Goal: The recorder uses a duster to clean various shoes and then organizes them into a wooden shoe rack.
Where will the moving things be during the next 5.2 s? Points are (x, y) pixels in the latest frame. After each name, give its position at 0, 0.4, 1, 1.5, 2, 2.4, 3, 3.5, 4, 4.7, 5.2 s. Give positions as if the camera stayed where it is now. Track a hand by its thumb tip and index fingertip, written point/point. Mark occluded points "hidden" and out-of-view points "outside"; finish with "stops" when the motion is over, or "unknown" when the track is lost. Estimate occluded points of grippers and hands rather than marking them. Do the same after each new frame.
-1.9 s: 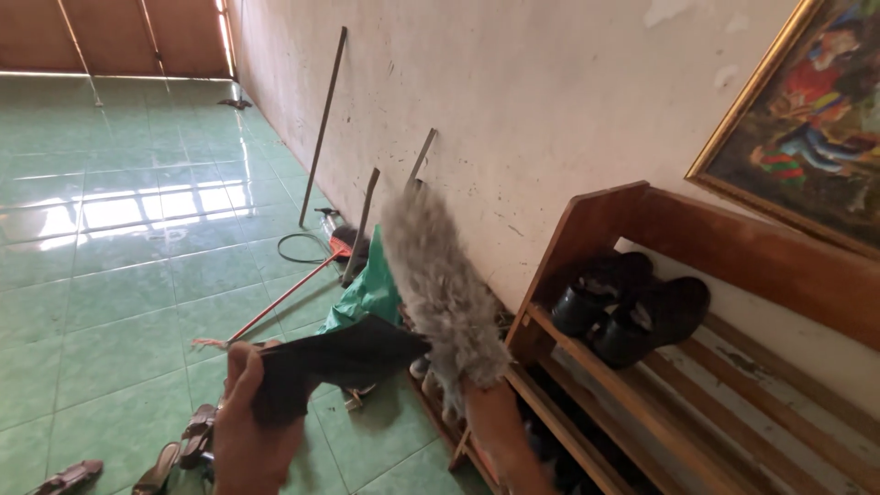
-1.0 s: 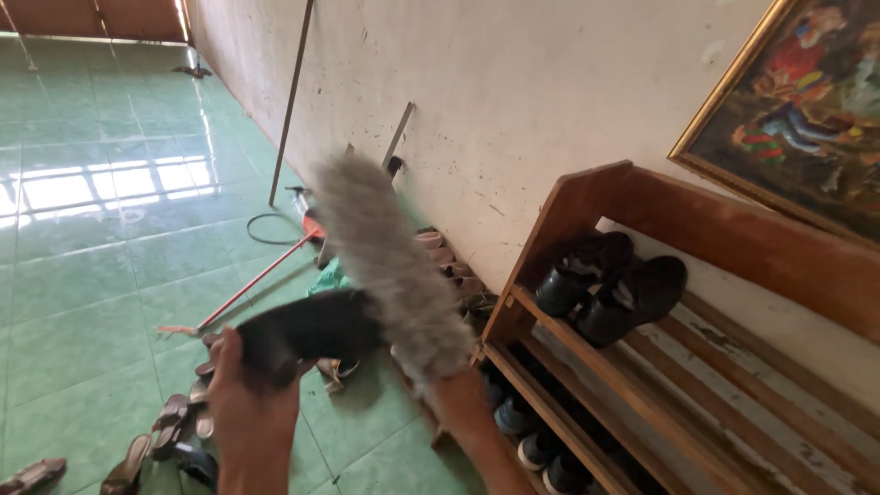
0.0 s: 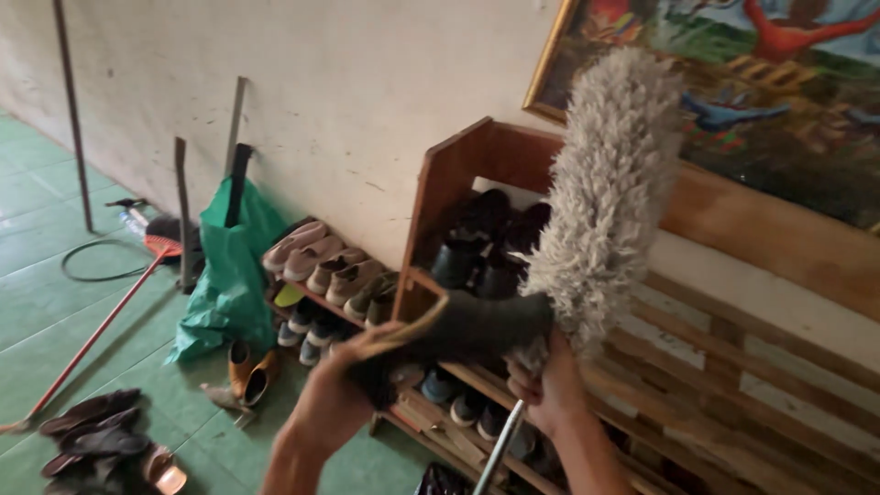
grey fluffy duster: (605, 199) (694, 218) (606, 258) (647, 245) (811, 274) (804, 236) (771, 258) (766, 224) (619, 223) (461, 230) (396, 268)
black heeled mule with tan insole: (454, 330) (579, 314) (565, 270) (582, 267) (585, 289) stops
black heeled mule with tan insole: hidden outside outside outside outside outside (643, 279) (653, 239) (579, 306) (416, 342) (399, 393)
left hand: (359, 341)/(399, 325) (561, 353)/(543, 339) (590, 285)/(557, 271) (582, 288)/(559, 259) (815, 306)/(790, 320) (759, 293)/(753, 311) (660, 267)/(633, 284) (651, 223)/(635, 231) (568, 276)/(620, 277) (390, 323)/(423, 316) (426, 344)/(418, 326)
right hand: (549, 321)/(532, 345) (646, 308)/(633, 331) (660, 347)/(660, 333) (676, 339)/(681, 357) (844, 396)/(825, 394) (834, 353)/(830, 339) (796, 382)/(787, 371) (791, 356)/(774, 351) (678, 372)/(668, 351) (506, 348)/(506, 346) (508, 356)/(511, 335)

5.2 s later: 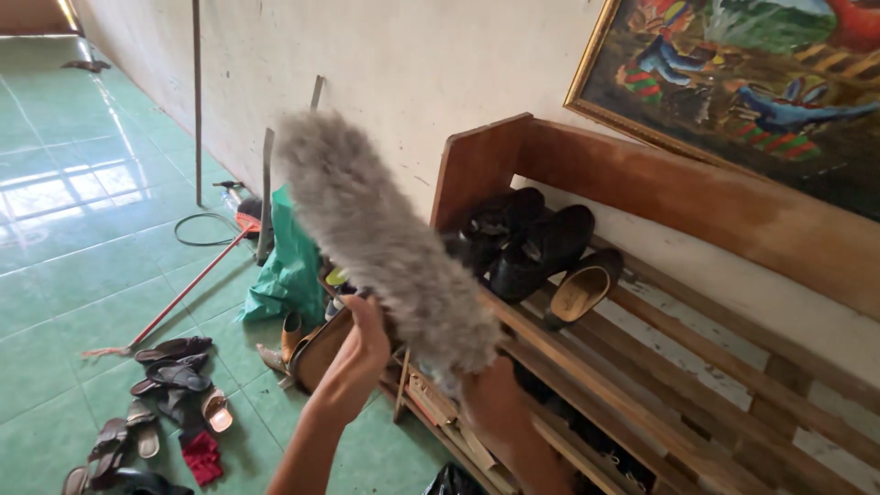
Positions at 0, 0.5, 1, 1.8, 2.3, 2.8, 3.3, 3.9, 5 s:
grey fluffy duster: (385, 241) (449, 255) (392, 249) (412, 273) (389, 239) (367, 266) (386, 247) (412, 224) (286, 260)
black heeled mule with tan insole: (337, 341) (338, 337) (309, 347) (325, 337) (311, 344) (326, 324) (359, 376) (317, 319) (222, 322)
left hand: (370, 301)/(385, 292) (389, 382)/(377, 351) (364, 385)/(356, 353) (361, 377)/(363, 349) (375, 331)/(382, 331) (321, 328)/(360, 339) (254, 324)/(349, 327) (216, 331)/(288, 344) (251, 339)/(274, 308)
right hand: (483, 344)/(493, 325) (483, 354)/(486, 365) (448, 346)/(453, 327) (469, 356)/(468, 358) (465, 343)/(472, 360) (465, 341)/(466, 345) (469, 337)/(471, 340) (461, 313)/(464, 309) (388, 369)/(387, 362)

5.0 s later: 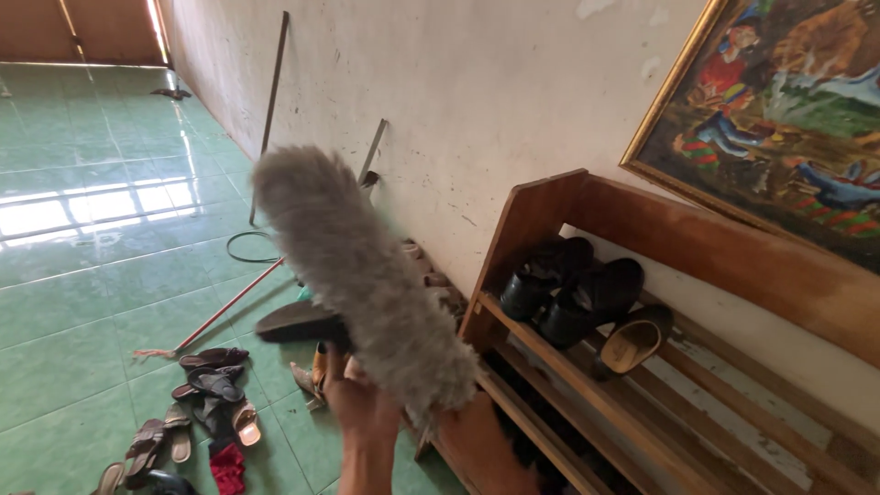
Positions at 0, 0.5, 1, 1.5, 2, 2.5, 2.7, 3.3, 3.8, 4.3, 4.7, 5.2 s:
grey fluffy duster: (360, 278) (424, 249) (379, 284) (344, 297) (383, 289) (424, 303) (402, 302) (517, 326) (842, 399) (757, 370) (743, 378) (758, 384)
black heeled mule with tan insole: (314, 326) (386, 355) (334, 398) (324, 398) (330, 385) (313, 378) (303, 362) (387, 331) (673, 363) (746, 391) (719, 392) (741, 399)
left hand: (330, 345)/(354, 319) (363, 328)/(381, 331) (360, 316)/(365, 323) (337, 316)/(360, 324) (340, 324)/(361, 339) (317, 318)/(318, 326) (326, 301)/(327, 307) (404, 271)/(420, 282) (679, 338)/(673, 354) (779, 388)/(739, 382) (749, 405)/(717, 389) (721, 372)/(712, 396)
right hand: (443, 390)/(440, 384) (505, 365)/(499, 365) (495, 373)/(491, 382) (461, 412)/(461, 419) (438, 366)/(437, 365) (452, 367)/(452, 358) (456, 387)/(453, 363) (590, 457)/(580, 451) outside (865, 483)/(873, 435) outside/(870, 454) (727, 402)/(722, 412)

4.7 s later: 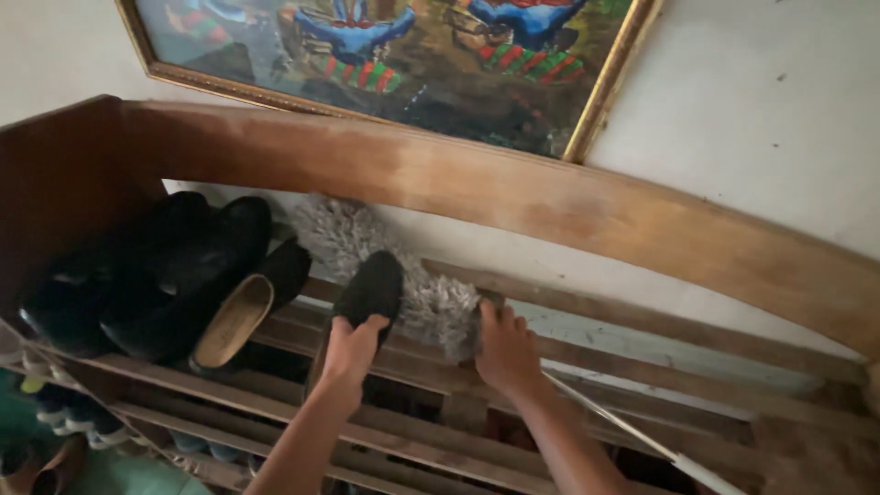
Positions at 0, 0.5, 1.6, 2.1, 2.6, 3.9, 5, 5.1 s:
black heeled mule with tan insole: (247, 309) (247, 309) (259, 308) (250, 308) (238, 327) outside outside (270, 493)
black heeled mule with tan insole: (357, 316) (344, 329) (301, 304) (291, 295) (285, 322) outside outside outside
pair of black leather shoes: (149, 275) (149, 275) (152, 272) (157, 272) (166, 268) outside (131, 450) (144, 438)
left hand: (379, 318)/(363, 311) (325, 306)/(331, 334) (157, 302)/(133, 290) (138, 290)/(139, 298) (155, 274)/(159, 276) outside (113, 458)/(114, 453) (133, 441)/(133, 437)
right hand: (485, 352)/(485, 305) (316, 349)/(323, 358) (260, 309)/(291, 324) (257, 299)/(280, 310) (256, 322)/(271, 353) outside outside (290, 475)/(320, 485)

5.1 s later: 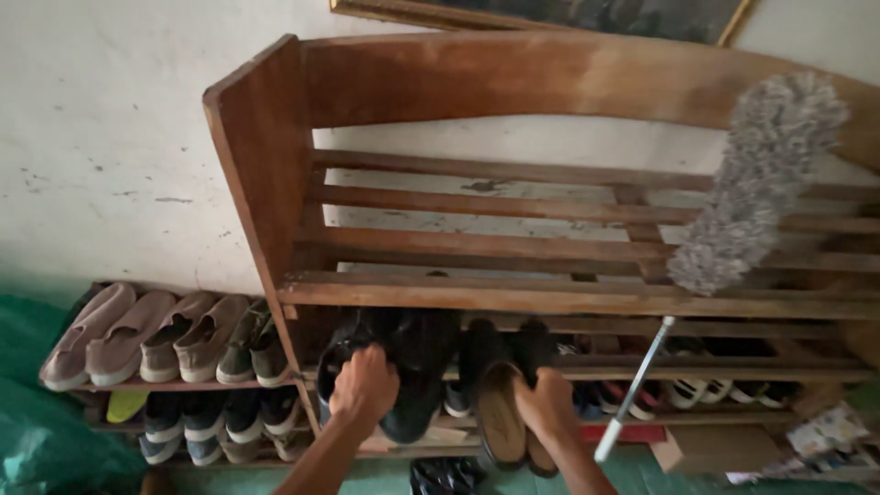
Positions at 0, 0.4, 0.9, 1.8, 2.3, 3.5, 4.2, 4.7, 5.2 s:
black heeled mule with tan insole: (495, 395) (466, 365) (453, 325) (459, 329) (459, 330) (456, 331) stops
black heeled mule with tan insole: (538, 385) (504, 351) (488, 310) (487, 316) (488, 330) stops
pair of black leather shoes: (389, 368) (365, 319) (372, 321) (373, 323) (373, 323) (373, 323) (373, 323) (368, 326) (368, 328)
left hand: (390, 368)/(380, 369) (369, 322)/(365, 318) (372, 313)/(357, 311) (415, 356)/(403, 326) (478, 361)/(444, 322) (471, 365)/(450, 334) (339, 365)/(327, 325) (342, 365)/(336, 337) (350, 361)/(336, 329)
right hand: (515, 372)/(538, 375) (483, 346)/(500, 353) (465, 302)/(482, 286) (478, 304)/(484, 299) (493, 350)/(493, 341) (489, 360)/(484, 355) (391, 367)/(402, 334) (383, 355)/(391, 328) (384, 356)/(393, 327)

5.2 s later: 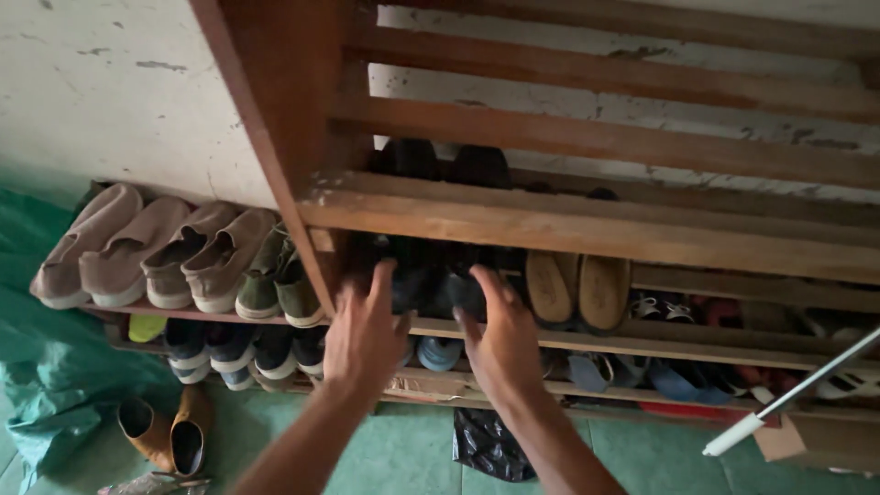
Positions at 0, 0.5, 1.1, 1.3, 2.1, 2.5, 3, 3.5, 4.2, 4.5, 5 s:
black heeled mule with tan insole: (551, 279) (551, 279) (557, 279) (559, 280) (562, 274) (565, 275) (571, 297) (571, 297) hidden hidden hidden
black heeled mule with tan insole: (604, 285) (604, 285) (611, 285) (613, 284) (606, 278) (609, 278) (680, 319) hidden hidden hidden hidden
left hand: (407, 311)/(389, 263) (556, 338)/(518, 281) (566, 326)/(534, 291) (568, 324)/(530, 294) (585, 315)/(554, 278) (574, 318)/(543, 280) (444, 283)/(462, 274) unknown
right hand: (458, 309)/(475, 267) (569, 342)/(606, 295) (589, 330)/(604, 294) (586, 336)/(607, 292) (595, 321)/(611, 284) (589, 325)/(634, 288) (765, 317)/(687, 309) unknown

